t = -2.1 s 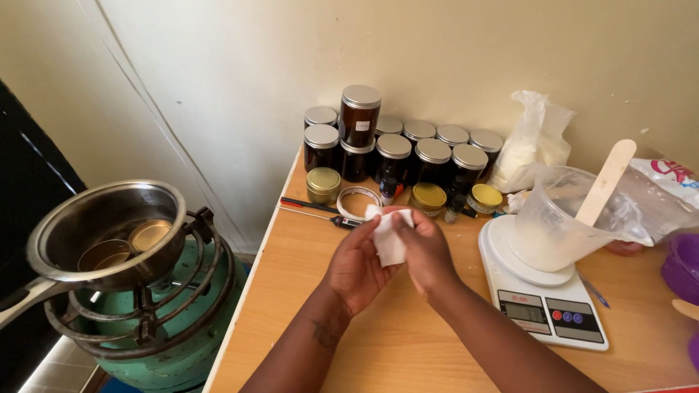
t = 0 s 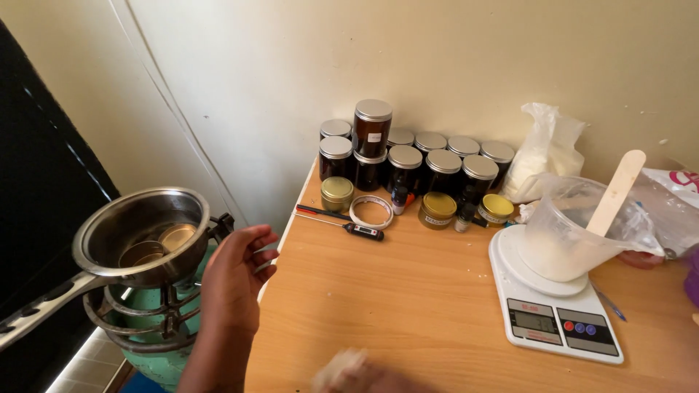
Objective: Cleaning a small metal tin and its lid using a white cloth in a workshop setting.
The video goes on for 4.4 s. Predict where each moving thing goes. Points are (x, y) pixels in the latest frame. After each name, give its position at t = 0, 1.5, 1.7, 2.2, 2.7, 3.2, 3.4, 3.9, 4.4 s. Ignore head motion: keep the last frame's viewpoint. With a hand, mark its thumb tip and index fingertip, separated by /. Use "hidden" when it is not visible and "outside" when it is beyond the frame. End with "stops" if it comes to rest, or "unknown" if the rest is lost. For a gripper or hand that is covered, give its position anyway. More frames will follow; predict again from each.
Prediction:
white cloth: (341, 371) (404, 274) (424, 297) (340, 247) (365, 255) (359, 260) (361, 262) (371, 254) (376, 252)
left hand: (255, 231)/(266, 229) (406, 279)/(408, 268) (423, 287)/(422, 282) (326, 223)/(346, 229) (356, 251)/(354, 254) (356, 244)/(359, 236) (364, 250)/(355, 251) (374, 254)/(362, 243) (357, 262)/(358, 250)
right hand: (353, 386)/(333, 364) (384, 242)/(390, 265) (388, 247)/(394, 270) (393, 242)/(388, 251) (380, 248)/(383, 244) (363, 262)/(371, 239) (359, 262)/(354, 241) (378, 246)/(377, 255) (387, 244)/(377, 235)

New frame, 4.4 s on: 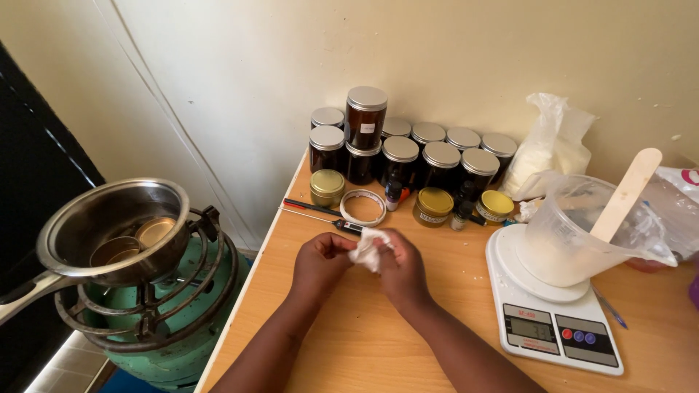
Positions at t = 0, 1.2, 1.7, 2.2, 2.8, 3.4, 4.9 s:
white cloth: (369, 249) (364, 265) stops
digital probe thermometer: (347, 226) (347, 226) (348, 230) (337, 222) (210, 166) (164, 209) (169, 213)
gold tin lid: (156, 231) (156, 231) (156, 231) (156, 231) (156, 231) (156, 231) (144, 200)
right hand: (381, 240)/(371, 231) (369, 252)/(369, 236) (375, 240)/(377, 231) (363, 239)/(371, 228) (251, 171)/(252, 170) (175, 224)/(181, 217) (190, 242)/(200, 242)

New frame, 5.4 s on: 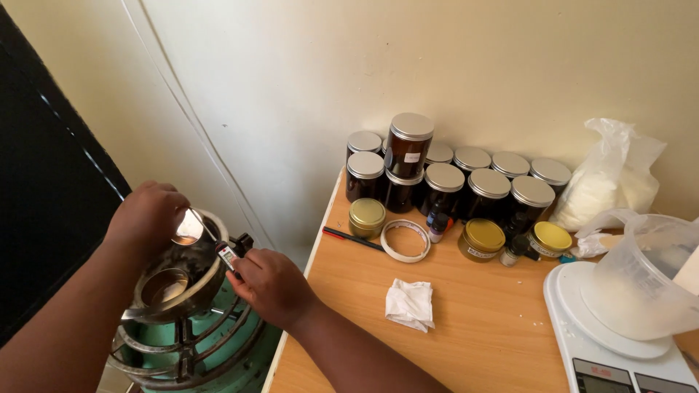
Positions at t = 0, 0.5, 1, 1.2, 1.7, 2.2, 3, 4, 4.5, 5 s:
white cloth: (410, 303) (410, 303) (410, 303) (410, 303) (412, 308) (444, 271) (434, 351) (458, 300) (461, 303) (440, 327)
digital probe thermometer: (227, 255) (208, 276) outside (437, 338) (522, 355) stops
gold tin lid: (187, 227) (181, 207) (166, 223) (165, 227) (291, 217) (417, 268) (380, 256) (391, 258) (436, 284) (445, 295)
left hand: (181, 209)/(188, 209) (170, 209)/(163, 215) (153, 234)/(146, 236) (152, 244)/(152, 239) (275, 218)/(265, 215) (394, 283)/(371, 289) (363, 260)/(355, 267) (380, 267)/(366, 270) (416, 297)/(408, 303) (409, 270)/(412, 307)
right hand: (231, 273)/(237, 270) (218, 282)/(225, 278) (333, 286)/(338, 283) (394, 272)/(397, 264) (404, 301)/(408, 283) (448, 274)/(450, 247) (463, 382)/(471, 359) (483, 259)/(481, 264) (472, 263)/(466, 261) (462, 270)/(428, 268)

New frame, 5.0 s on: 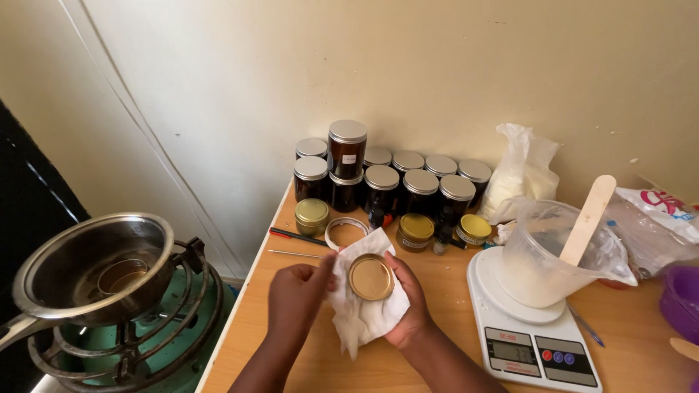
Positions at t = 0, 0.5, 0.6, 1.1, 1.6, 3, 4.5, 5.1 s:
white cloth: (366, 306) (377, 316) (376, 316) (373, 323) (374, 315) (338, 269) (317, 293) (315, 295)
gold tin lid: (370, 277) (377, 284) (376, 285) (377, 296) (384, 297) (319, 277) hidden hidden
left hand: (334, 254)/(338, 288) (305, 251)/(333, 267) (308, 252)/(336, 268) (315, 256)/(342, 272) (338, 260)/(355, 313) (308, 251)/(326, 253) (283, 248)/(336, 257) (288, 250)/(335, 267)
right hand: (384, 254)/(357, 255) (390, 245)/(383, 268) (389, 246)/(384, 270) (387, 256)/(392, 277) (403, 246)/(405, 284) (325, 309)/(330, 267) (322, 327)/(324, 271) (324, 328)/(305, 293)

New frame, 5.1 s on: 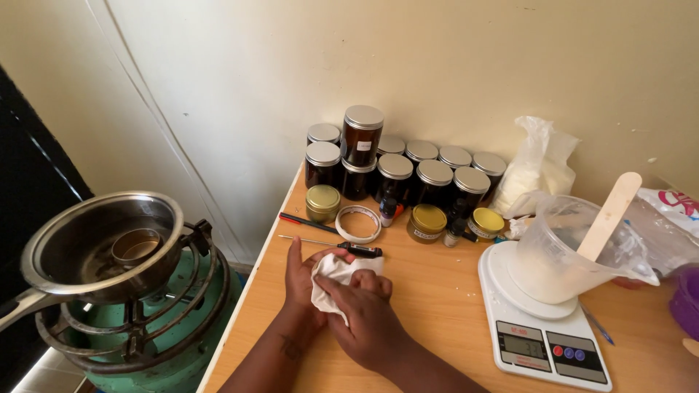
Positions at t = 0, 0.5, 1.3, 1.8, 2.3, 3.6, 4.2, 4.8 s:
white cloth: (339, 278) (336, 290) (332, 289) (337, 266) (333, 271) (332, 270) (344, 270) (378, 287)
gold tin lid: hidden (326, 271) hidden hidden hidden (318, 262) (333, 267) (347, 271)
left hand: (298, 235)/(345, 255) (305, 238)/(342, 256) (285, 239)/(320, 250) (299, 235)/(340, 257) (290, 237)/(327, 250) (300, 236)/(318, 245) (325, 251)/(329, 239) (326, 243)/(336, 259)
right hand: (333, 315)/(314, 279) (338, 308)/(323, 300) (349, 279)/(345, 280) (335, 295)/(340, 293) (338, 298)/(332, 270) (349, 287)/(338, 249) (365, 262)/(341, 259) (382, 262)/(354, 282)

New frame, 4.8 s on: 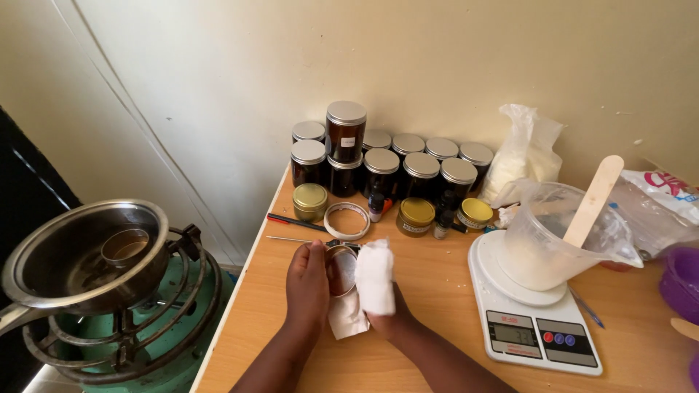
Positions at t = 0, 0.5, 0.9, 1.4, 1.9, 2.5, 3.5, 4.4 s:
white cloth: (371, 284) (366, 257) (325, 254) (303, 264) (307, 260) (314, 268) (322, 266) (313, 283)
gold tin lid: (339, 270) (305, 261) (328, 280) (316, 251) (315, 247) hidden hidden (310, 261)
left hand: (316, 242)/(327, 258) (282, 233)/(291, 252) (309, 251)/(316, 252) (272, 246)/(323, 225) (270, 239)/(323, 225) (284, 242)/(311, 248) (315, 236)/(335, 241) (294, 234)/(318, 237)
right hand: (373, 258)/(347, 280) (366, 250)/(382, 238) (342, 270)/(325, 244) (303, 307)/(288, 272) (307, 310)/(291, 272) (332, 292)/(318, 256) (333, 313)/(307, 270) (327, 307)/(312, 266)

